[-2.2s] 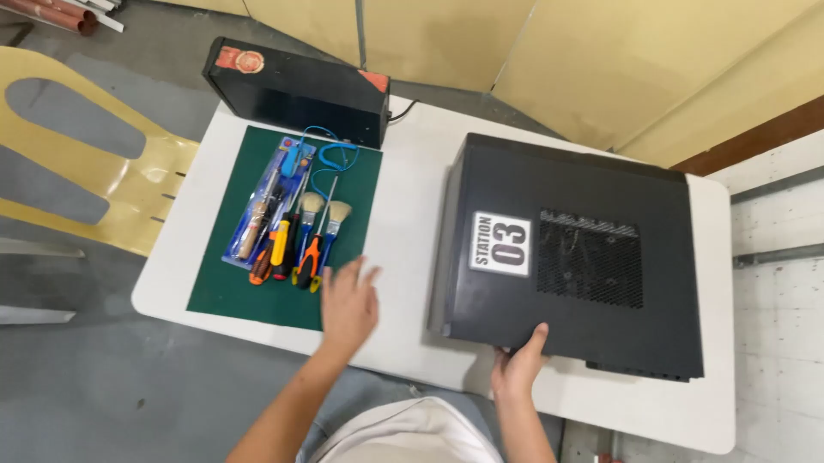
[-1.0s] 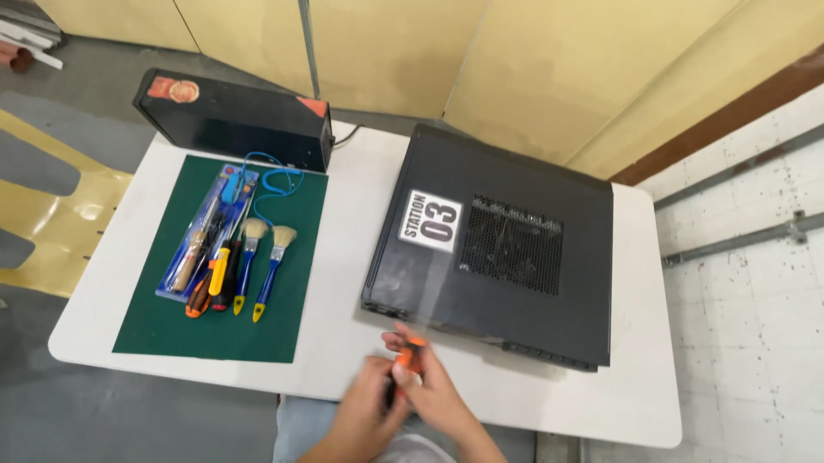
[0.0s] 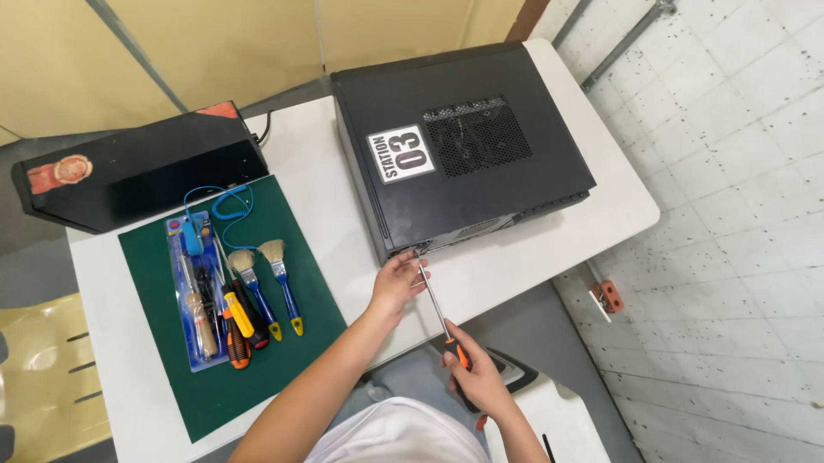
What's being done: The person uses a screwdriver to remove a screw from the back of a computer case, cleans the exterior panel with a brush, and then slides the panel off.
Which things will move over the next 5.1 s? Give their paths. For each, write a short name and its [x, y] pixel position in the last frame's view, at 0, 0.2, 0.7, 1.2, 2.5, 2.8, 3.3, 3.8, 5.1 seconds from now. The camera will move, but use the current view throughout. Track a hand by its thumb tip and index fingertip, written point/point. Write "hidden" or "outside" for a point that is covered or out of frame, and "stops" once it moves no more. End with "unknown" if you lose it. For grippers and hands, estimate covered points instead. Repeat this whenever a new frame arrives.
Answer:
long orange and black screwdriver: [448, 334] [454, 334] [461, 336] [465, 332] [468, 331] [468, 329] [468, 329] [470, 330] [467, 338]
left hand: [417, 260]/[416, 254] [427, 253]/[428, 247] [433, 254]/[431, 247] [429, 251]/[430, 247] [427, 251]/[432, 248] [430, 255]/[424, 253] [423, 253]/[427, 248] [422, 249]/[425, 248] [431, 245]/[429, 250]
right hand: [448, 354]/[446, 322] [452, 348]/[452, 316] [461, 350]/[457, 317] [468, 347]/[459, 313] [502, 357]/[467, 367] [477, 375]/[489, 353] [477, 378]/[487, 361] [477, 378]/[492, 363] [484, 381]/[480, 360]

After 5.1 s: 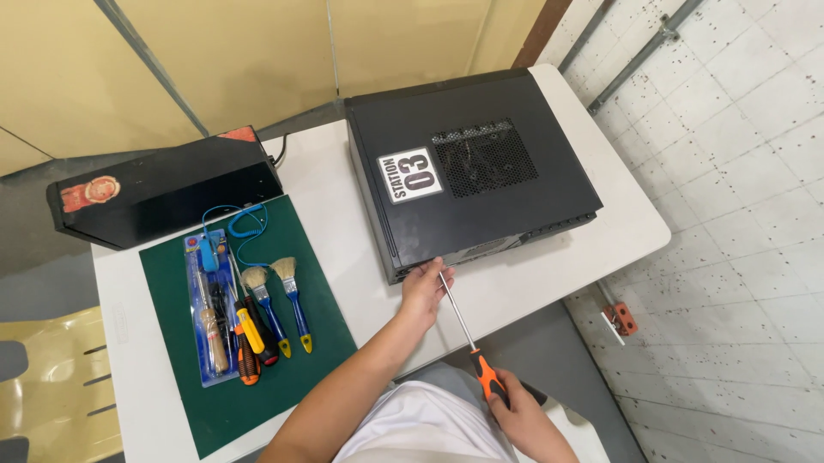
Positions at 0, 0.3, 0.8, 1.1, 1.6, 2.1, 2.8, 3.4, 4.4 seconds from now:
long orange and black screwdriver: [474, 349] [476, 346] [479, 344] [480, 346] [481, 362] [458, 359] [457, 361] [442, 345] [340, 304]
small silver screw: [438, 265] [439, 264] [438, 264] [439, 264] [421, 287] hidden hidden hidden hidden
left hand: [439, 258]/[437, 263] [436, 259]/[441, 260] [435, 260]/[438, 262] [435, 261]/[443, 262] [420, 275]/[425, 282] [264, 253]/[270, 244] [259, 218]/[252, 203] [257, 214]/[260, 212] [314, 319]/[309, 309]
right hand: [491, 393]/[487, 372] [486, 396]/[496, 396] [486, 395]/[502, 391] [494, 381]/[494, 362] [510, 395]/[496, 394] [490, 384]/[488, 387] [482, 383]/[484, 383] [467, 365]/[472, 366] [342, 331]/[354, 322]

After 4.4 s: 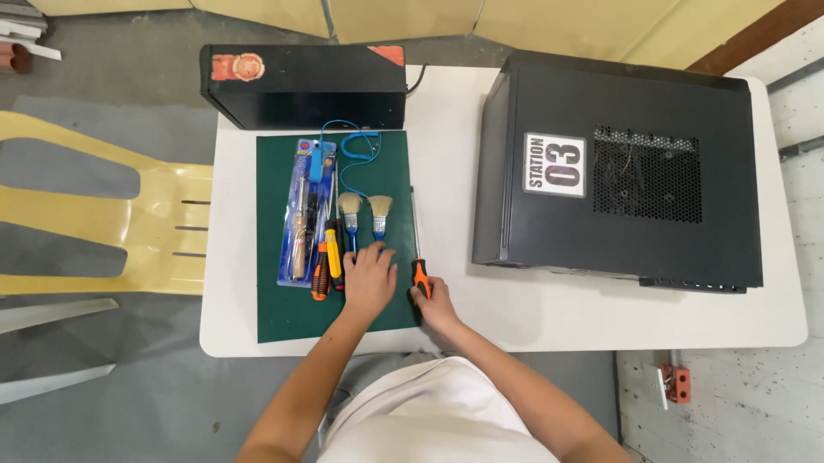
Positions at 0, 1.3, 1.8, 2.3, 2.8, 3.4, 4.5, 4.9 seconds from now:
long orange and black screwdriver: [418, 258] [403, 267] [399, 266] [394, 265] [398, 262] [399, 265] [391, 276] [351, 285]
soldering iron in blue blister pack: [303, 215] [281, 201] [222, 265] [240, 270] [221, 266] stops
small yellow screwdriver: [332, 247] [332, 247] [332, 247] [332, 247] [332, 247] [302, 255] [245, 300] [245, 300]
orange and brown screwdriver: [322, 264] [322, 264] [322, 264] [322, 264] [322, 264] [322, 264] [322, 251] [275, 274]
left hand: [394, 265]/[392, 253] [287, 238]/[259, 206] [234, 274]/[197, 260] [244, 279]/[207, 258] [239, 276]/[197, 262] [317, 269]/[302, 273] [339, 273]/[306, 266] [281, 291]/[261, 302]
right hand: [413, 285]/[424, 280] [411, 300]/[424, 284] [412, 299]/[425, 284] [412, 299]/[426, 284] [414, 296]/[432, 276] [426, 287]/[436, 272] [424, 290]/[434, 276] [350, 297]/[347, 274]

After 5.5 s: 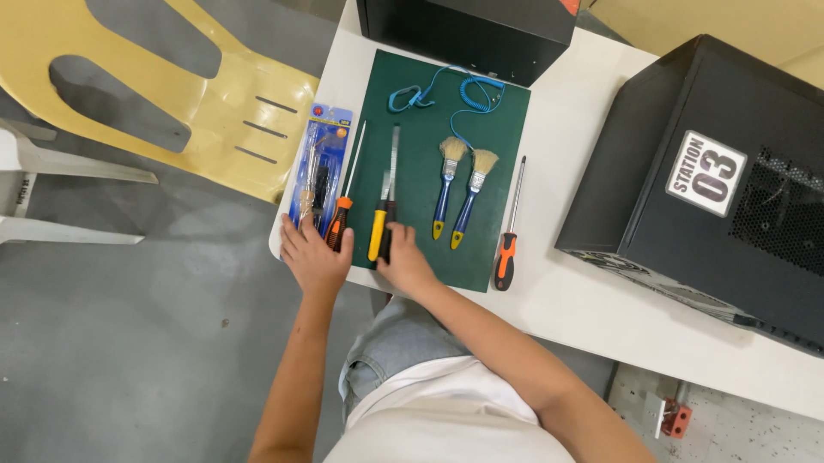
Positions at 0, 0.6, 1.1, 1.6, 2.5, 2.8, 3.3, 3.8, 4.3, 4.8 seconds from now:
long orange and black screwdriver: [510, 231] [510, 231] [510, 231] [510, 231] [510, 231] [599, 233] [579, 257] [567, 261] [507, 257] [382, 212]
small yellow screwdriver: [379, 225] [334, 206] [345, 218] [345, 218] [345, 218] [345, 218] [345, 218] [345, 218] [345, 218] hidden
orange and brown screwdriver: [341, 210] [322, 199] [334, 203] stops
black screwdriver with red cap: [390, 215] [347, 214] [359, 218] stops
pair of blue-handled brushes: [458, 189] [458, 189] [458, 189] [458, 189] [458, 189] [506, 203] [471, 211] [348, 176] [343, 186] [343, 186]
green mat: [435, 170] [435, 170] [438, 167] [453, 184] [461, 187] stops
left hand: [351, 229]/[307, 216] [340, 226]/[289, 194] [347, 222]/[287, 184] [358, 224]/[297, 184] [397, 240]/[378, 204] [505, 263]/[500, 222] [448, 250]/[457, 229] [346, 220]/[342, 192] [439, 251]/[423, 224] [370, 247]/[356, 228]
right hand: [381, 260]/[388, 227] [343, 246]/[351, 204] [404, 247]/[397, 211] [425, 260]/[421, 224] [516, 245]/[526, 228] [544, 274]/[559, 252] [552, 294]/[568, 278] [551, 292]/[568, 274] [471, 286]/[484, 264] [366, 247]/[379, 226]

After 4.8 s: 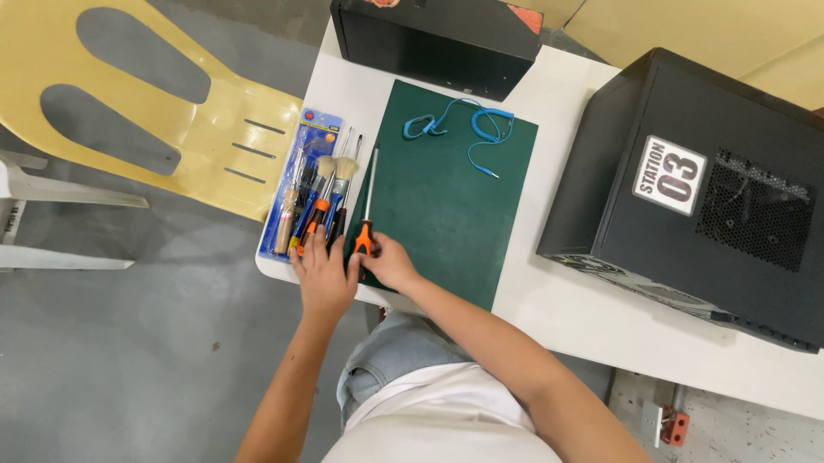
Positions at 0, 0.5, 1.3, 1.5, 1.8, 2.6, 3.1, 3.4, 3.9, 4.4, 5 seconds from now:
blue anti-static wrist strap with coiled cord: [463, 129] [463, 129] [463, 129] [463, 129] [463, 129] [463, 129] [463, 129] [463, 129] [478, 125] [461, 131] [449, 106]
left hand: [355, 256]/[341, 239] [353, 266]/[333, 237] [369, 273]/[373, 227] [385, 258]/[369, 231] [362, 254]/[367, 233] [375, 257]/[372, 235] [403, 263]/[401, 233] [476, 255]/[490, 226] [512, 140]/[476, 103] [491, 125]/[495, 118] [461, 102]/[459, 97]
right hand: [353, 257]/[365, 237] [360, 238]/[366, 219] [390, 268]/[392, 231] [392, 271]/[394, 232] [396, 271]/[396, 233] [397, 270]/[398, 234] [440, 256]/[437, 226] [601, 287]/[600, 266] [674, 296]/[720, 273] [661, 290]/[723, 270] [656, 291]/[719, 272]

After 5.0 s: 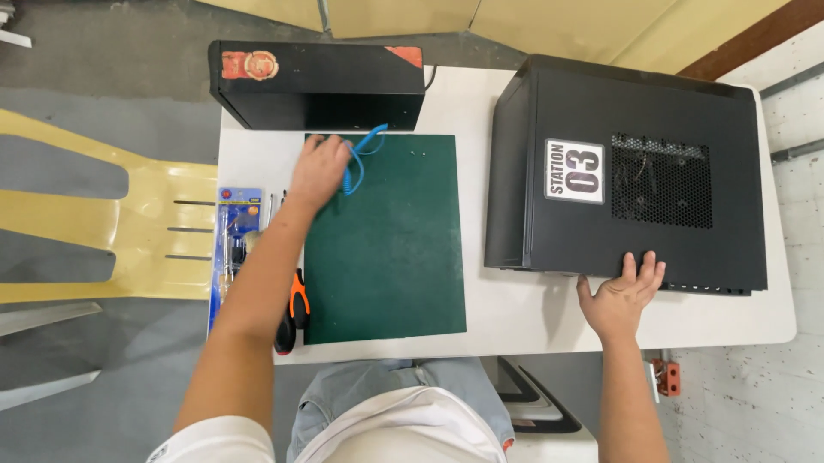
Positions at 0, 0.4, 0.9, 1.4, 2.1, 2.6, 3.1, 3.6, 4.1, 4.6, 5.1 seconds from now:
black vented side panel with Station 03 sticker: [645, 177] [645, 177] [645, 177] [645, 177] [645, 177] [645, 177] [645, 177] [645, 177] [645, 177] [619, 173] [622, 216]
blue anti-static wrist strap with coiled cord: [348, 153] [275, 166] [290, 167] [253, 137] [275, 161] stops
left hand: [351, 153]/[346, 149] [275, 164]/[287, 156] [308, 176]/[269, 145] [249, 140]/[236, 133] [279, 167]/[272, 147] [418, 160]/[427, 146] [334, 146]/[332, 140] [319, 141]/[312, 133] [455, 232]/[450, 206] [567, 276]/[574, 228] [570, 329]/[569, 286]
right hand: [584, 282]/[629, 254] [584, 282]/[628, 255] [582, 274]/[629, 252] [582, 276]/[629, 254] [583, 274]/[630, 252] [576, 292]/[628, 250] [579, 288]/[631, 250] [580, 291]/[631, 251] [578, 290]/[621, 254] [735, 243]/[771, 225] [738, 283]/[770, 263]

